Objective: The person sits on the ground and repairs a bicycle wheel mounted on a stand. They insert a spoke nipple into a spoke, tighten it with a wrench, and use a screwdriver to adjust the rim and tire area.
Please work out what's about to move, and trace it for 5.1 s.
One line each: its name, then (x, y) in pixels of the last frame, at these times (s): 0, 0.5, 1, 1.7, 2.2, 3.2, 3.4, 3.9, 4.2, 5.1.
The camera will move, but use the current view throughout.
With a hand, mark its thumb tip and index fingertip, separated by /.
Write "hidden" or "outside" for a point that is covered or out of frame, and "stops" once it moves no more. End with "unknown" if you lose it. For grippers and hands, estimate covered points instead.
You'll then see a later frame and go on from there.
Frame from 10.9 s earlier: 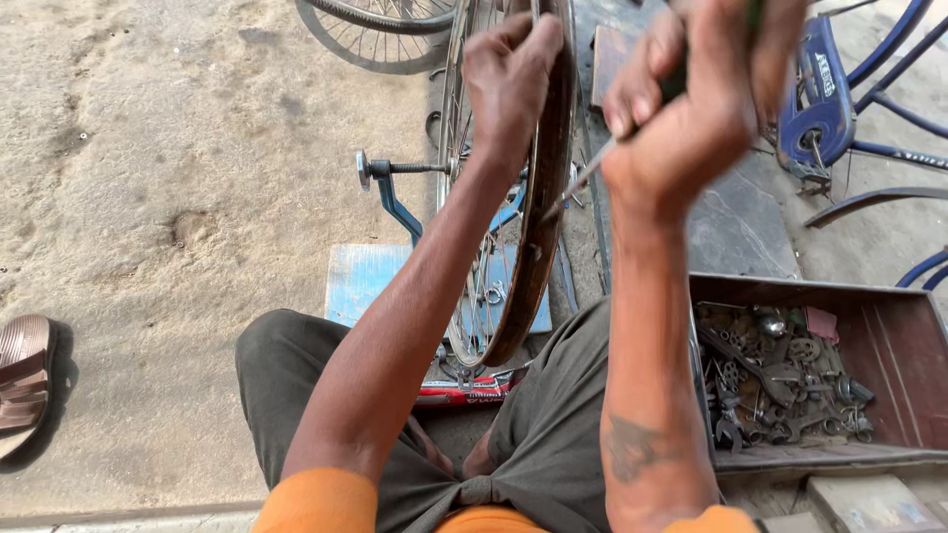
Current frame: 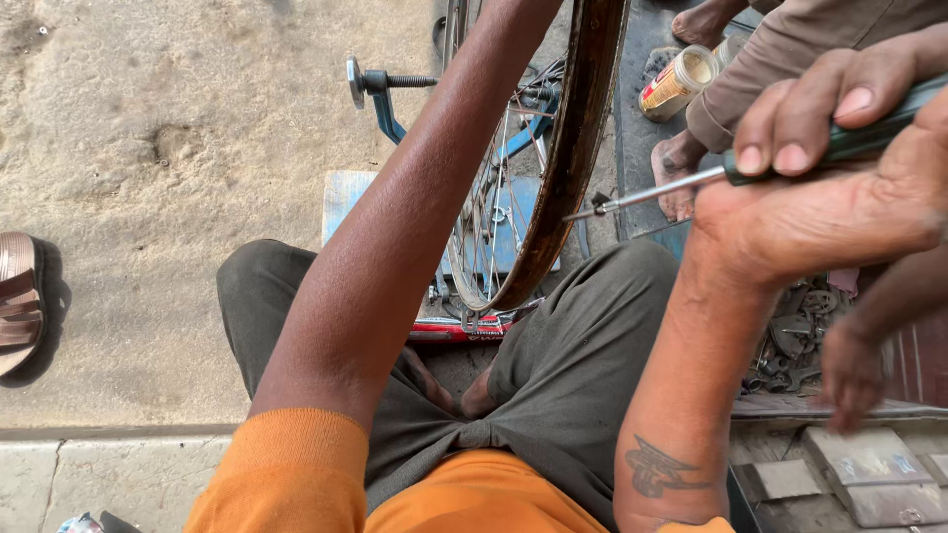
rusty spoked bicycle wheel: hidden (527, 109) (519, 98) (522, 109) hidden (524, 116) (525, 125) (523, 124) (537, 106) (547, 117)
green-handled screwdriver: (755, 167) (704, 83) (701, 102) (656, 130) (607, 231) (648, 233) (679, 285) (704, 506) hidden hidden
right hand: outside/(831, 127) (881, 6)/(781, 57) outside/(778, 29) (817, 9)/(788, 6) (573, 204)/(593, 152) (600, 234)/(620, 210) (654, 240)/(671, 223) (700, 421)/(701, 426) (616, 450)/(620, 453) (670, 413)/(671, 403)

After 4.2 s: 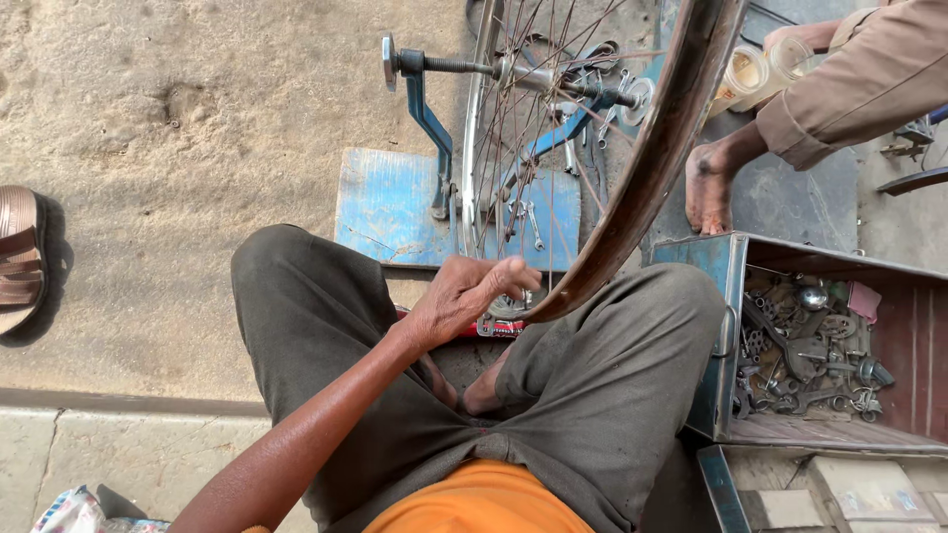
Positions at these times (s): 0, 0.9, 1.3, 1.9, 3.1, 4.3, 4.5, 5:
rusty spoked bicycle wheel: (585, 118) (587, 122) (592, 101) (587, 119) (587, 119) (558, 146) (556, 149) (606, 191)
left hand: (517, 263)/(534, 270) (530, 242)/(508, 220) (408, 30)/(398, 17) (380, 6)/(387, 31) (419, 183)/(448, 196) (471, 247)/(482, 277) stops
right hand: (618, 466)/(620, 469) (680, 441)/(681, 429) (703, 261)/(693, 244) (798, 207)/(796, 204) (593, 228)/(587, 235) (691, 255)/(704, 237) (651, 253)/(686, 234) (531, 353)/(532, 327)

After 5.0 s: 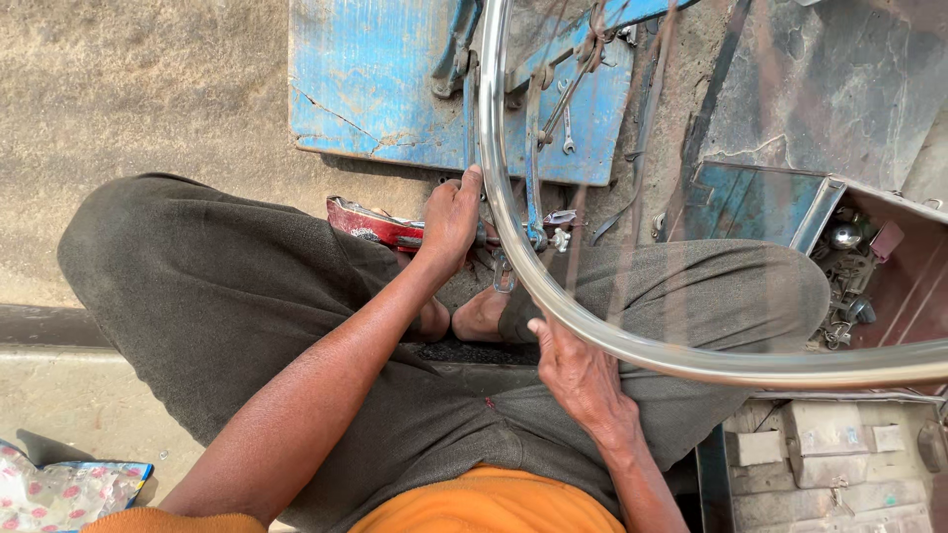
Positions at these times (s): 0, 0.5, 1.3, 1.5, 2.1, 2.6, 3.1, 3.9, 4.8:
rusty spoked bicycle wheel: (696, 141) (699, 137) (697, 130) (693, 133) (677, 145) (693, 121) (701, 102) (704, 107) (695, 108)
ring-shaped metal spoke wrench: hidden hidden hidden hidden hidden hidden (605, 265) (583, 222) (584, 201)
left hand: (474, 164)/(480, 207) (475, 164)/(477, 209) (475, 165)/(479, 209) (477, 165)/(476, 211) (477, 165)/(477, 211) (607, 169)/(583, 117) (551, 115)/(514, 72) (600, 155)/(571, 114) (586, 119)/(536, 140)
right hand: (545, 331)/(548, 296) (554, 323)/(566, 291) (537, 285)/(541, 262) (543, 295)/(546, 271) (750, 357)/(751, 336) (622, 303)/(616, 284) (606, 280)/(614, 243) (601, 227)/(600, 201) (612, 199)/(608, 180)

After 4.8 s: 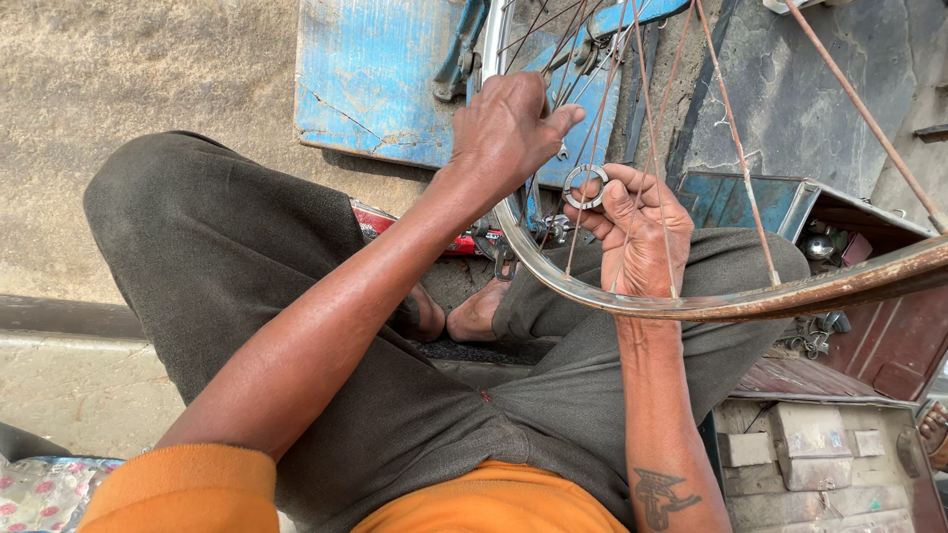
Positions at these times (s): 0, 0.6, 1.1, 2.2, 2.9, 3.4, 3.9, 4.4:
rusty spoked bicycle wheel: (689, 104) (686, 101) (691, 94) (679, 111) (697, 95) (701, 88) (694, 93) (702, 89)
ring-shaped metal spoke wrench: (587, 187) (580, 179) (568, 174) (551, 224) (561, 223) (561, 226) (550, 222) (550, 221)
left hand: (586, 114)/(538, 134) (575, 146)/(564, 167) (580, 160)/(569, 156) (553, 215)/(543, 210) (561, 248)/(550, 220) (565, 232)/(537, 205) (566, 219)/(544, 208) (598, 146)/(563, 103)
right hand: (614, 184)/(609, 167) (610, 173)/(606, 167) (572, 193)/(586, 159) (558, 223)/(563, 217) (574, 256)/(565, 234) (553, 244)/(548, 234) (563, 219)/(554, 199) (539, 217)/(546, 213)

